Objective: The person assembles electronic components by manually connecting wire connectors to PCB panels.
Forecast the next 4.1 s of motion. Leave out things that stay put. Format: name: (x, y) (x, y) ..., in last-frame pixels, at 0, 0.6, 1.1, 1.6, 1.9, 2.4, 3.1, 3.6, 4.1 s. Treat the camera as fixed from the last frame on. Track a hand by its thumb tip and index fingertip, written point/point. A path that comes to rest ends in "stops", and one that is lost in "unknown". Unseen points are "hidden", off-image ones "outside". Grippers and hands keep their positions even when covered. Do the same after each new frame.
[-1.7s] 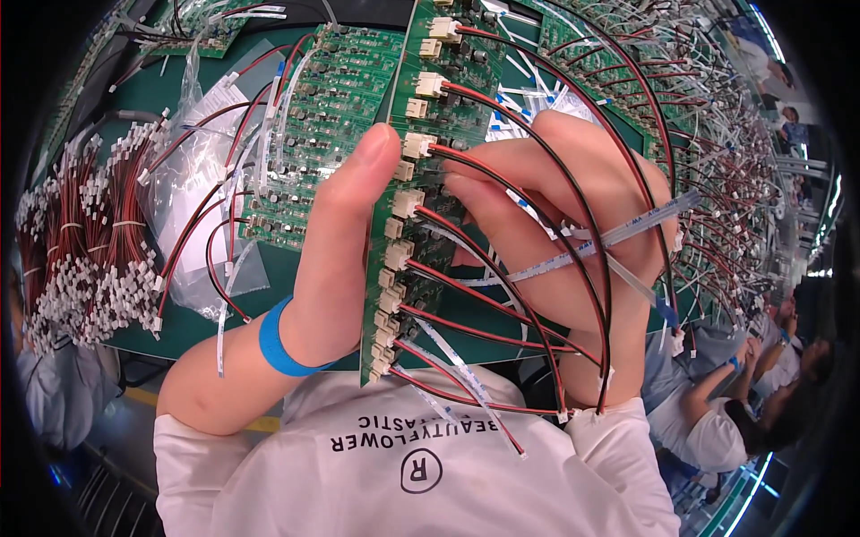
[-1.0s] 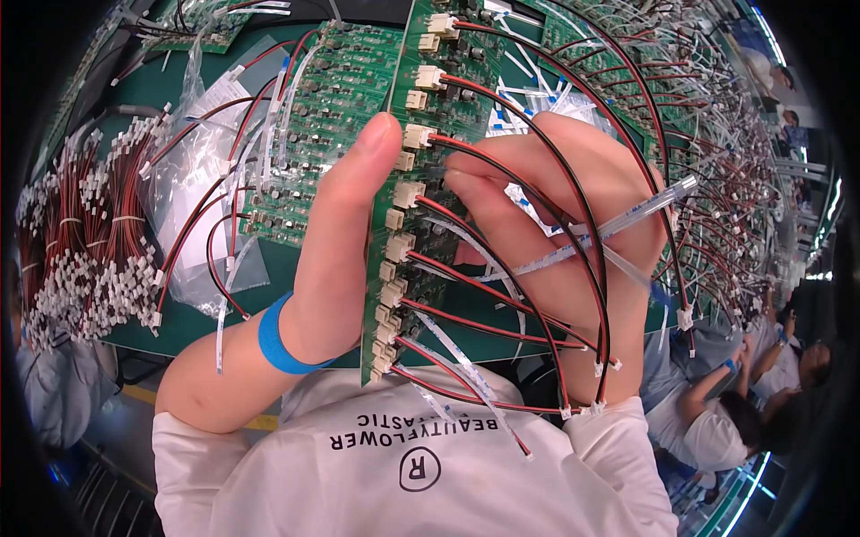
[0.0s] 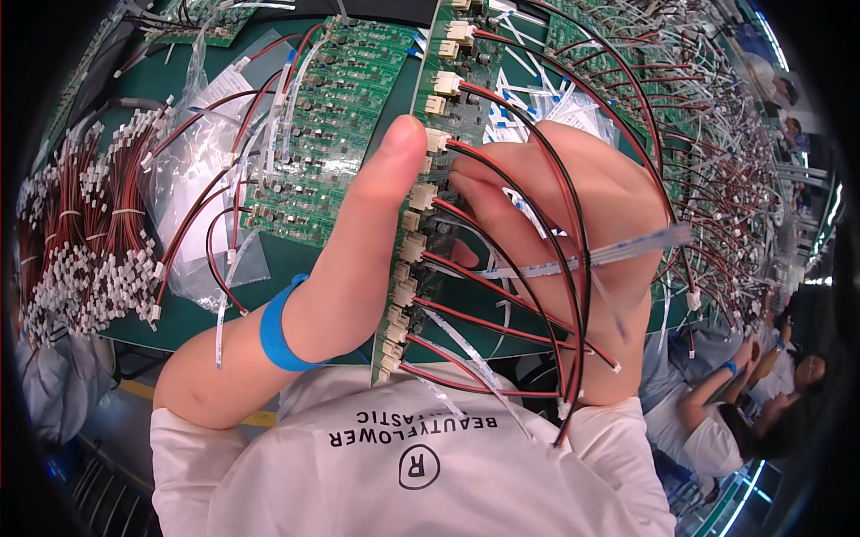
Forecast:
long green PCB panel with wires: (433, 195) (430, 192) (426, 188) (412, 187) (403, 208) (395, 209) (369, 192) (385, 189) (379, 178)
white ribbon cable with blue tips: (571, 262) (545, 235) (533, 238) (562, 197) (558, 207) (544, 243) (441, 196) (454, 194) (460, 250)
white ribbon cable with blue tips: hidden hidden hidden hidden hidden hidden (462, 99) (502, 125) (576, 149)
left hand: (391, 96)/(484, 159) (396, 112)/(470, 144) (395, 109)/(464, 140) (392, 99)/(472, 149) (364, 86)/(487, 137) (329, 94)/(457, 125) (284, 81)/(417, 87) (291, 82)/(461, 95) (253, 94)/(460, 84)
right hand: (474, 197)/(477, 170) (460, 226)/(498, 210) (453, 217)/(464, 192) (449, 176)/(463, 154) (446, 204)/(451, 169) (419, 197)/(430, 164) (496, 154)/(516, 126) (580, 125)/(568, 115) (554, 149)/(555, 148)

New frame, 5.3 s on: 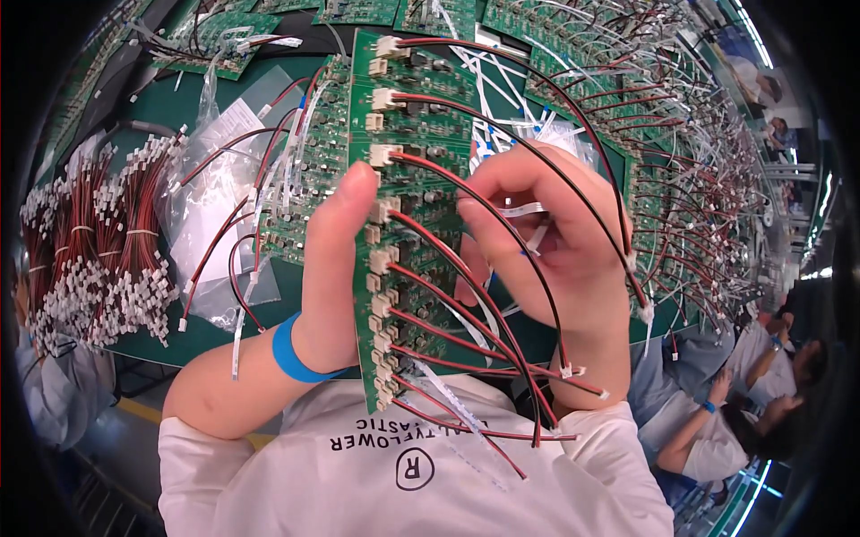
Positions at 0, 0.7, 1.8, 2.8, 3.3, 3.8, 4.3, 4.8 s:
long green PCB panel with wires: (410, 215) (426, 223) (428, 235) (420, 234) (398, 234) (388, 232) (374, 218) (384, 215)
white ribbon cable with blue tips: (477, 289) (486, 294) hidden (481, 286) (464, 283) (459, 280) (422, 286) (438, 272)
white ribbon cable with blue tips: (524, 211) (517, 224) (499, 230) (495, 211) (485, 257) (491, 213) (461, 230) (487, 246)
left hand: (341, 149)/(463, 184) (383, 160)/(470, 203) (402, 164)/(470, 235) (383, 143)/(463, 223) (339, 134)/(447, 184) (293, 122)/(474, 172) (255, 154)/(472, 162) (276, 159)/(473, 180)
right hand: (479, 210)/(486, 189) (444, 211)/(470, 192) (446, 207)/(451, 199) (446, 205)/(461, 186) (441, 190)/(459, 173) (551, 176)/(549, 141) (527, 156)/(527, 147) (514, 183)/(522, 171)

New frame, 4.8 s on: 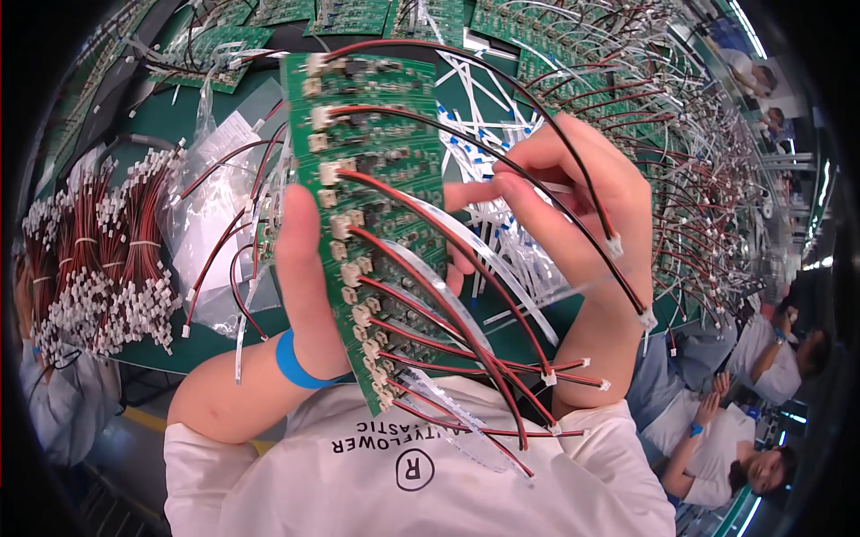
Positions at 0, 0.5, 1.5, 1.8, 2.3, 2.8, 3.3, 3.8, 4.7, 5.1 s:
long green PCB panel with wires: (376, 222) (427, 248) (423, 266) (411, 251) (367, 251) (389, 244) (426, 257) (431, 263) stops
white ribbon cable with blue tips: (477, 248) (515, 286) (478, 280) (483, 281) (424, 269) (471, 230) (502, 306) (497, 299) (517, 312) (517, 307)
white ribbon cable with blue tips: (551, 188) (527, 227) (507, 250) (525, 234) (422, 161) (454, 196) (492, 241) (514, 232) hidden hidden
white ribbon cable with blue tips: hidden hidden hidden hidden hidden (549, 181) (540, 205) (546, 205) (546, 210) (553, 221)
left hand: (270, 170)/(463, 184) (338, 183)/(469, 204) (403, 175)/(475, 239) (383, 164)/(468, 205) (294, 155)/(421, 142) (309, 161)/(460, 191) (389, 227)/(476, 214) (414, 258)/(481, 246) (408, 204)/(467, 206) (406, 202)/(472, 215)
right hand: (504, 186)/(511, 173) (465, 196)/(476, 175) (452, 189)/(464, 175) (456, 184)/(468, 143) (483, 145)/(499, 132) (518, 158)/(522, 147) (487, 192)/(489, 166) (494, 181)/(500, 155) (494, 187)/(511, 166) (492, 182)/(505, 165)

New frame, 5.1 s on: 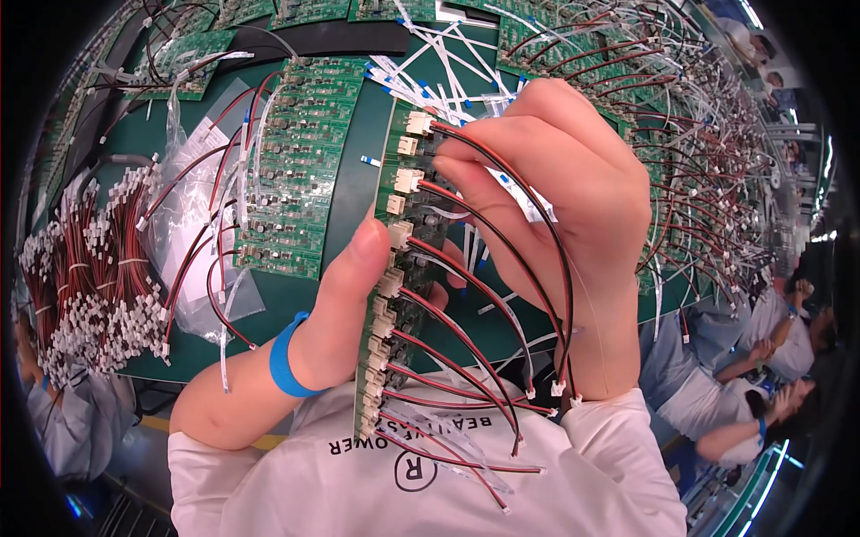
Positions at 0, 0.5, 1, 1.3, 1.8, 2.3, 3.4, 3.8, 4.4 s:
long green PCB panel with wires: (400, 262) (395, 268) (350, 268) (349, 266) (381, 270) (363, 240) (369, 218) (372, 226) (368, 234)
small green PCB with two wires: hidden hidden hidden hidden hidden hidden hidden (693, 240) (712, 239)
white ribbon cable with blue tips: (531, 201) (523, 231) hidden hidden hidden hidden hidden hidden hidden
left hand: (352, 199)/(445, 201) (349, 196)/(451, 259) (303, 184)/(383, 179) (324, 163)/(431, 186) (349, 154)/(451, 167) (316, 143)/(410, 134) (333, 140)/(402, 125) (333, 141)/(403, 133) (331, 144)/(406, 136)
right hand: (455, 162)/(465, 142) (436, 157)/(444, 144) (425, 159)/(437, 143) (744, 512)/(798, 451) unknown

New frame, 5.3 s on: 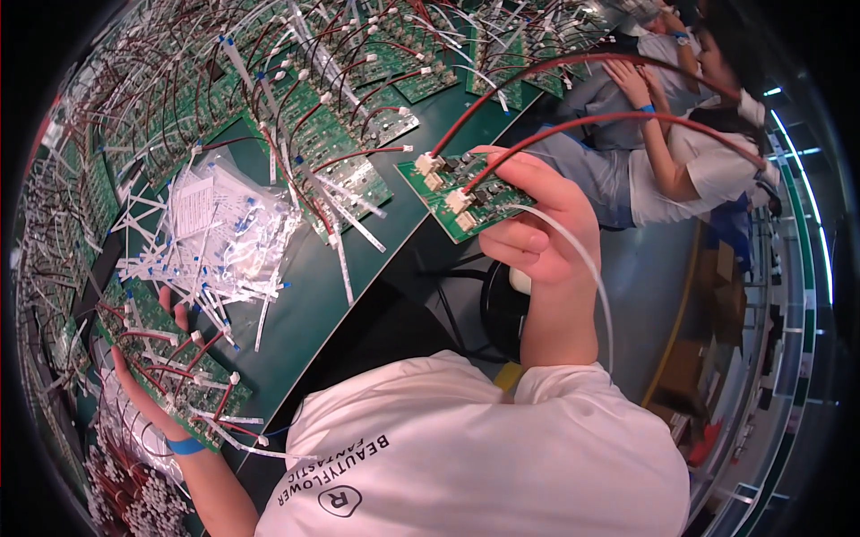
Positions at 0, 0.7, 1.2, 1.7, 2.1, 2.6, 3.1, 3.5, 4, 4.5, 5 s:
long green PCB panel with wires: (172, 360) (173, 363) (171, 368) (172, 370) (171, 370) (168, 368) (170, 361) (169, 364) (169, 368) (165, 370) (172, 402)
small green PCB with two wires: (466, 192) (354, 234) (278, 256) (244, 274) (240, 273) (500, 75) (454, 139) (426, 106) hidden hidden hidden
left hand: (121, 343)/(147, 290) (118, 342)/(151, 291) (116, 344)/(148, 290) (116, 342)/(150, 292) (116, 343)/(154, 293) (118, 343)/(160, 294) (119, 338)/(154, 293) (120, 337)/(156, 292) (116, 348)/(147, 296) (110, 348)/(135, 295) (105, 407)/(119, 345)
right hand: (513, 162)/(476, 154) (402, 200)/(379, 203) (291, 304)/(300, 247) (258, 327)/(267, 270) (242, 305)/(241, 256) (494, 133)/(484, 81) (454, 140)/(455, 147) (445, 110)/(443, 114) (410, 98)/(410, 96) (448, 90)/(453, 100) (219, 373)/(225, 351)

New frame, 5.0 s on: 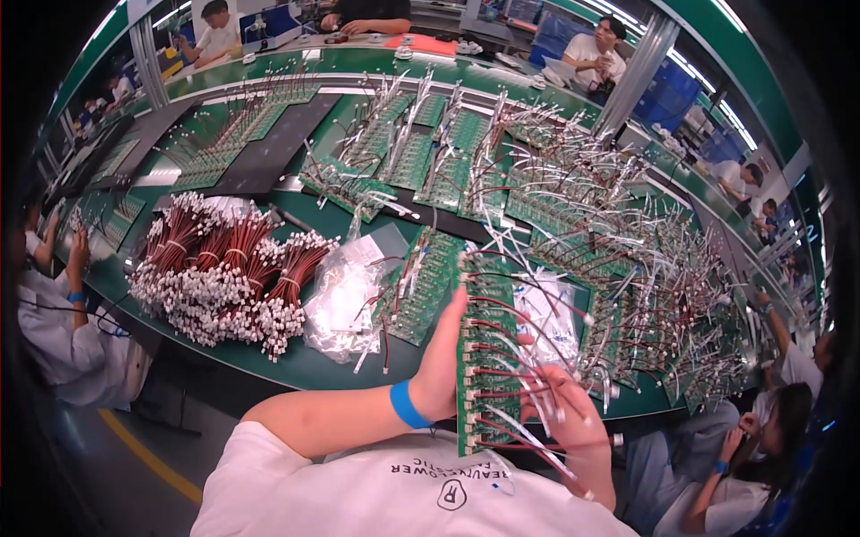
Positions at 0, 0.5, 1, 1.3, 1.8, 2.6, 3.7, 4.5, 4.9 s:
long green PCB panel with wires: (489, 352) (500, 329) (494, 301) (498, 291) (495, 287) (560, 261) (392, 210) (429, 230) (429, 230)
long green PCB panel with wires: (419, 285) (419, 285) (419, 285) (416, 294) (394, 264) (448, 293) (343, 367) (445, 351) (418, 366)
left hand: (457, 290)/(516, 302) (501, 362)/(509, 322) (421, 355)/(416, 310) (404, 330)/(407, 296) (368, 308)/(386, 285) (394, 324)/(412, 300) (278, 399)/(283, 386) (367, 376)/(387, 363) (356, 362)/(375, 342)
right hand: (555, 380)/(527, 372) (595, 366)/(568, 348) (571, 315)/(537, 303) (572, 313)/(539, 301) (566, 311)/(540, 297) (614, 302)/(597, 286) (479, 219)/(478, 227) (499, 354)/(484, 329) (486, 326)/(459, 321)

